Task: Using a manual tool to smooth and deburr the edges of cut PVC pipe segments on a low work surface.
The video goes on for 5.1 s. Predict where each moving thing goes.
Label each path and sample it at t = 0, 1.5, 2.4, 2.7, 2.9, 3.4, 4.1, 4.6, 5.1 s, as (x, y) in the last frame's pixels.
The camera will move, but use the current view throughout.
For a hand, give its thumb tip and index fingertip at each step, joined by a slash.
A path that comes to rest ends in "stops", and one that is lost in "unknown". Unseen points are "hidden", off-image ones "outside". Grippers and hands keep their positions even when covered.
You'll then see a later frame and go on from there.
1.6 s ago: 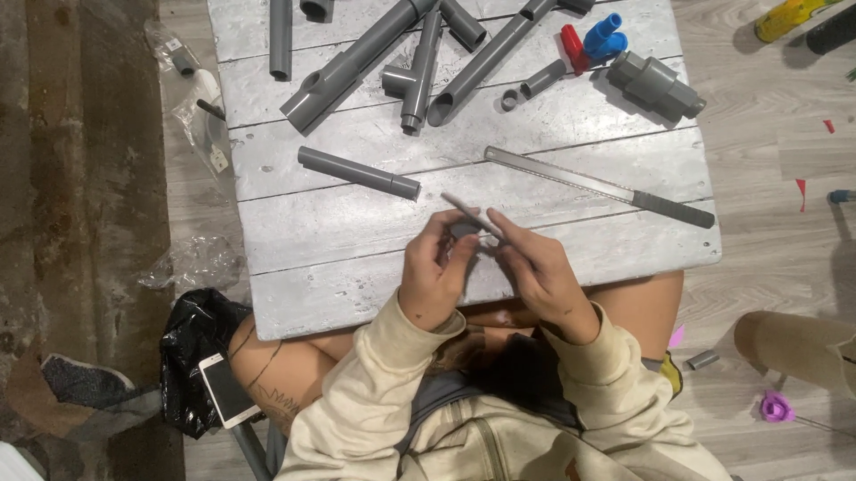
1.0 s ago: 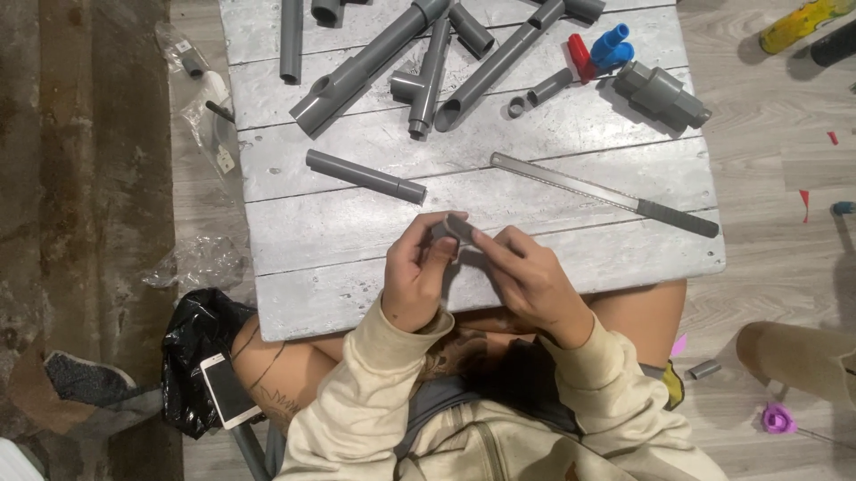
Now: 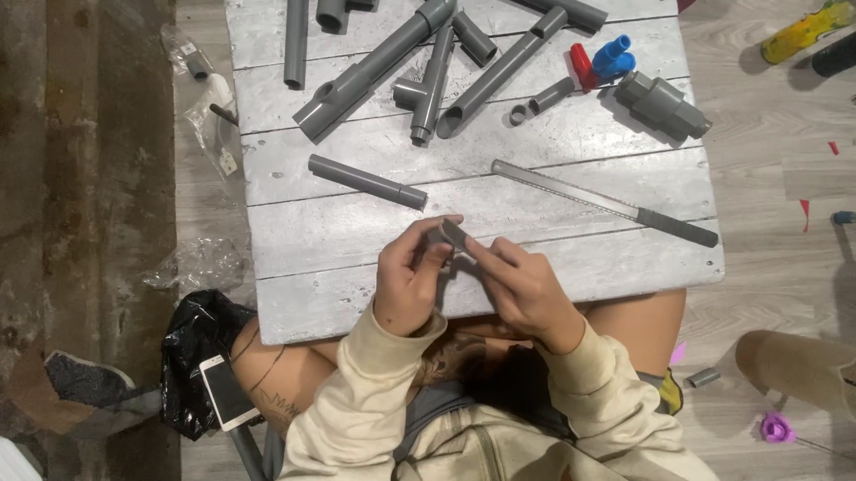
dark flat hand file: (467, 246) (475, 241) (469, 243) (538, 227) (553, 218) (519, 252) (499, 255) (493, 254) (528, 253)
short gray PVC pipe piece: (437, 238) (465, 248) (446, 238) (447, 244) (493, 259) (472, 244) (472, 245) (477, 252) (461, 245)
left hand: (445, 239)/(459, 222) (477, 260)/(472, 251) (455, 249)/(457, 251) (449, 252)/(460, 253) (507, 271)/(492, 265) (484, 249)/(472, 251) (498, 249)/(487, 237) (493, 255)/(482, 263) (462, 247)/(466, 265)
right hand: (490, 267)/(464, 241) (490, 263)/(469, 224) (492, 273)/(470, 237) (539, 243)/(518, 201) (545, 231)/(543, 203) (511, 260)/(507, 227) (511, 277)/(485, 234) (512, 279)/(486, 233) (527, 251)/(529, 244)

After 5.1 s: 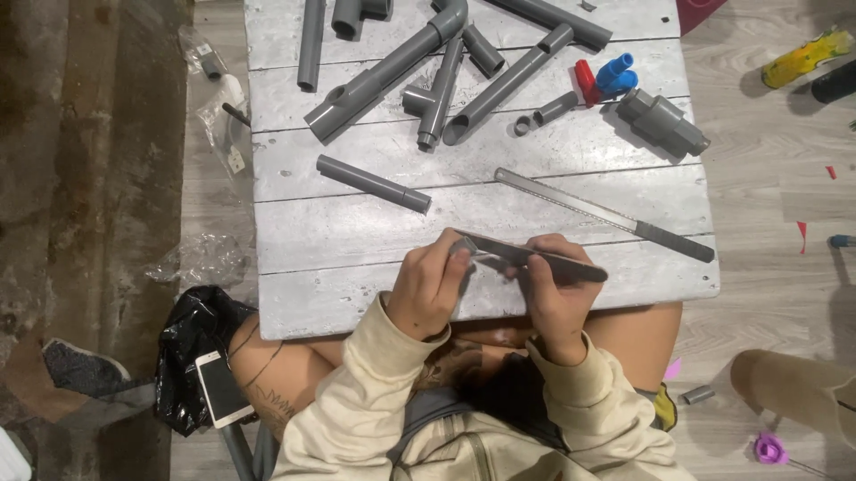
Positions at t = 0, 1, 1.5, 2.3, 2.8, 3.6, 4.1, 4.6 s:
dark flat hand file: (528, 258) (480, 255) (474, 254) (479, 251) (482, 248) (476, 252) (474, 248) (465, 240)
short gray PVC pipe piece: (463, 247) (455, 245) (451, 246) (461, 249) (471, 256) (452, 246) (451, 245) (444, 237)
left hand: (463, 249)/(467, 268) (460, 248)/(467, 257) (471, 247)/(470, 269) (481, 254)/(468, 279) (497, 265)/(483, 284) (477, 254)/(466, 273) (472, 250)/(459, 270) (462, 236)/(455, 265)
right hand: (527, 256)/(529, 250) (488, 272)/(472, 236) (493, 278)/(474, 242) (503, 280)/(477, 238) (508, 278)/(479, 234) (511, 280)/(472, 237) (506, 278)/(469, 231) (494, 275)/(460, 226)

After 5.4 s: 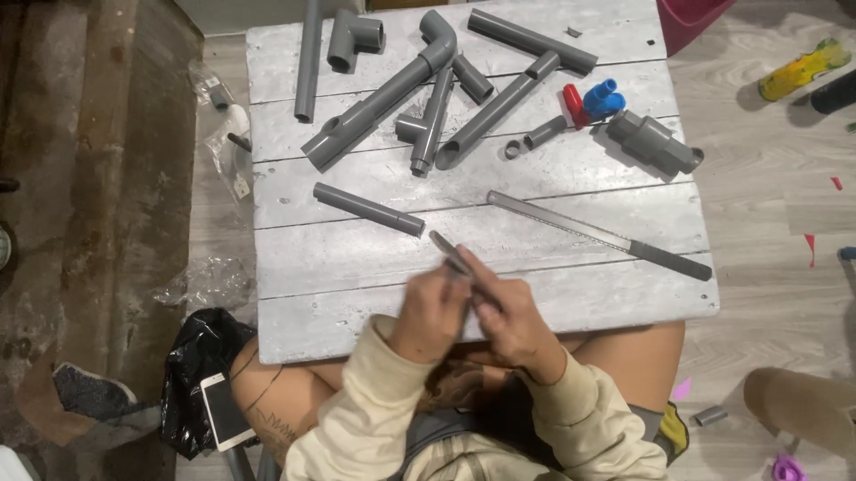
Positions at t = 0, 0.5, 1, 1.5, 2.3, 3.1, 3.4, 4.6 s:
dark flat hand file: (465, 267) (486, 264) (486, 269) stops
short gray PVC pipe piece: (453, 271) (433, 261) (485, 306) (537, 277) (527, 261) (554, 256) (555, 254) (523, 263)
left hand: (477, 275)/(469, 301) (432, 258)/(446, 276) (510, 309)/(490, 311) (484, 301)/(483, 282) (462, 291)/(476, 279) (472, 285)/(477, 260) (474, 286)/(478, 259) (476, 291)/(480, 263)
right hand: (480, 310)/(457, 253) (493, 283)/(483, 243) (496, 302)/(490, 286) (519, 281)/(531, 265) (528, 265)/(535, 251) (529, 249)/(546, 242) (525, 248)/(540, 242) (505, 264)/(515, 260)

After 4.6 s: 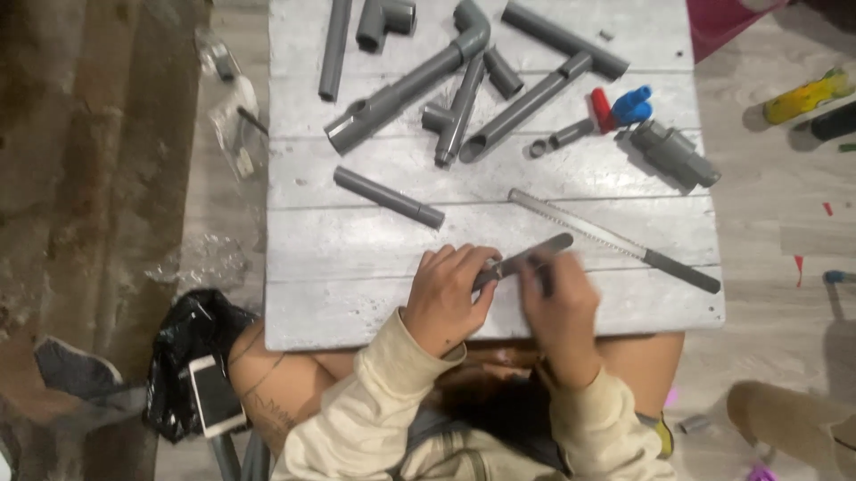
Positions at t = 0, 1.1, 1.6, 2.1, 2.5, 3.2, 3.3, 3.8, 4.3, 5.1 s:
short gray PVC pipe piece: (540, 262) (524, 274) (567, 254) (531, 272) (544, 263) (564, 251) (546, 255) (553, 250) (530, 262) (534, 263)
right hand: (522, 262)/(533, 258) (507, 273)/(515, 268) (546, 250)/(555, 245) (517, 270)/(526, 259) (530, 270)/(539, 250) (553, 250)/(558, 241) (536, 259)/(541, 248) (540, 251)/(543, 241) (526, 261)/(526, 248) (526, 262)/(524, 247)

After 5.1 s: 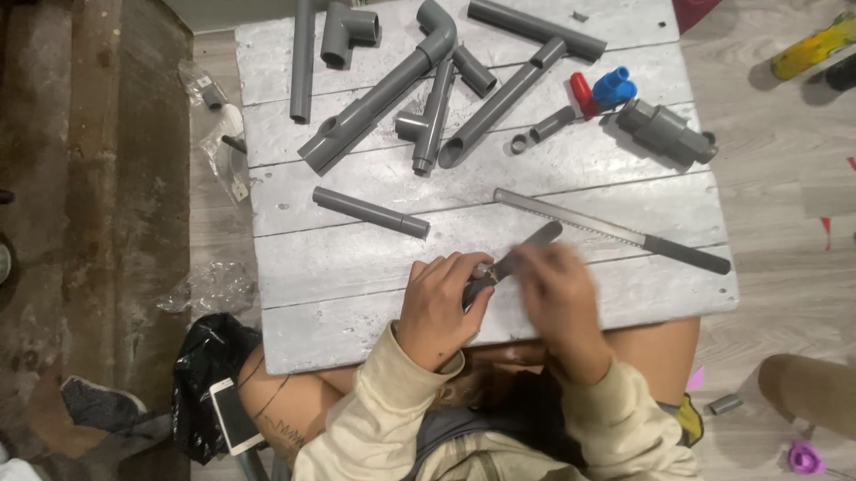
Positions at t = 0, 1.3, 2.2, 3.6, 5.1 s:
short gray PVC pipe piece: (527, 263) (492, 272) (543, 243) (540, 286) (511, 301)
left hand: (490, 289)/(493, 260) (488, 292)/(490, 257) (489, 291)/(491, 258) (486, 292)/(489, 261) (501, 303)/(501, 297)
right hand: (520, 263)/(514, 249) (498, 274)/(494, 261) (536, 239)/(536, 230) (550, 285)/(541, 272) (497, 318)/(527, 302)

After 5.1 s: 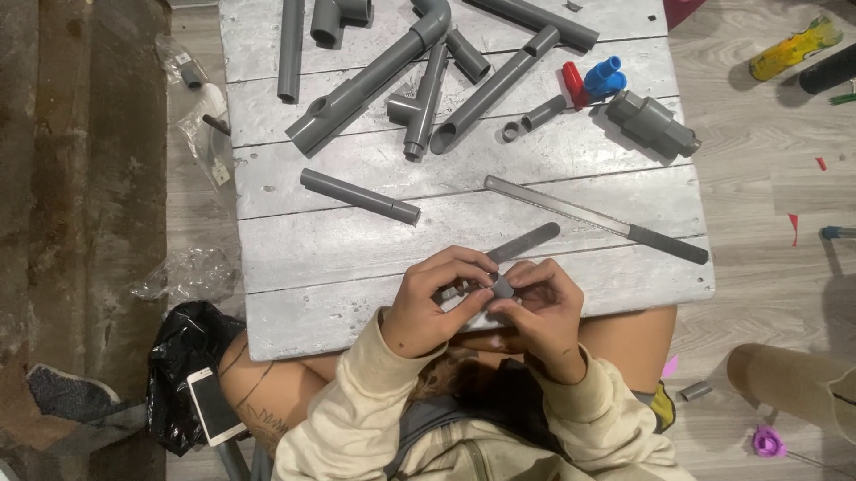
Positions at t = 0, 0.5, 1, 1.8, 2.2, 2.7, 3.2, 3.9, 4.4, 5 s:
short gray PVC pipe piece: (503, 287) (501, 285) (498, 287) (501, 279) (502, 279) (540, 252) (510, 258) (497, 264) (532, 253) (494, 265)
left hand: (494, 288)/(494, 282) (498, 290)/(501, 282) (493, 292)/(497, 290) (492, 289)/(498, 268) (493, 292)/(492, 268) (491, 277)/(491, 262) stops
right hand: (489, 305)/(518, 288) (488, 301)/(519, 286) (490, 301)/(518, 289) (491, 288)/(514, 283) (497, 291)/(514, 282) (540, 259)/(553, 251) (511, 257)/(514, 244) (493, 265)/(499, 257) (516, 250)/(522, 247) (493, 271)/(496, 263)

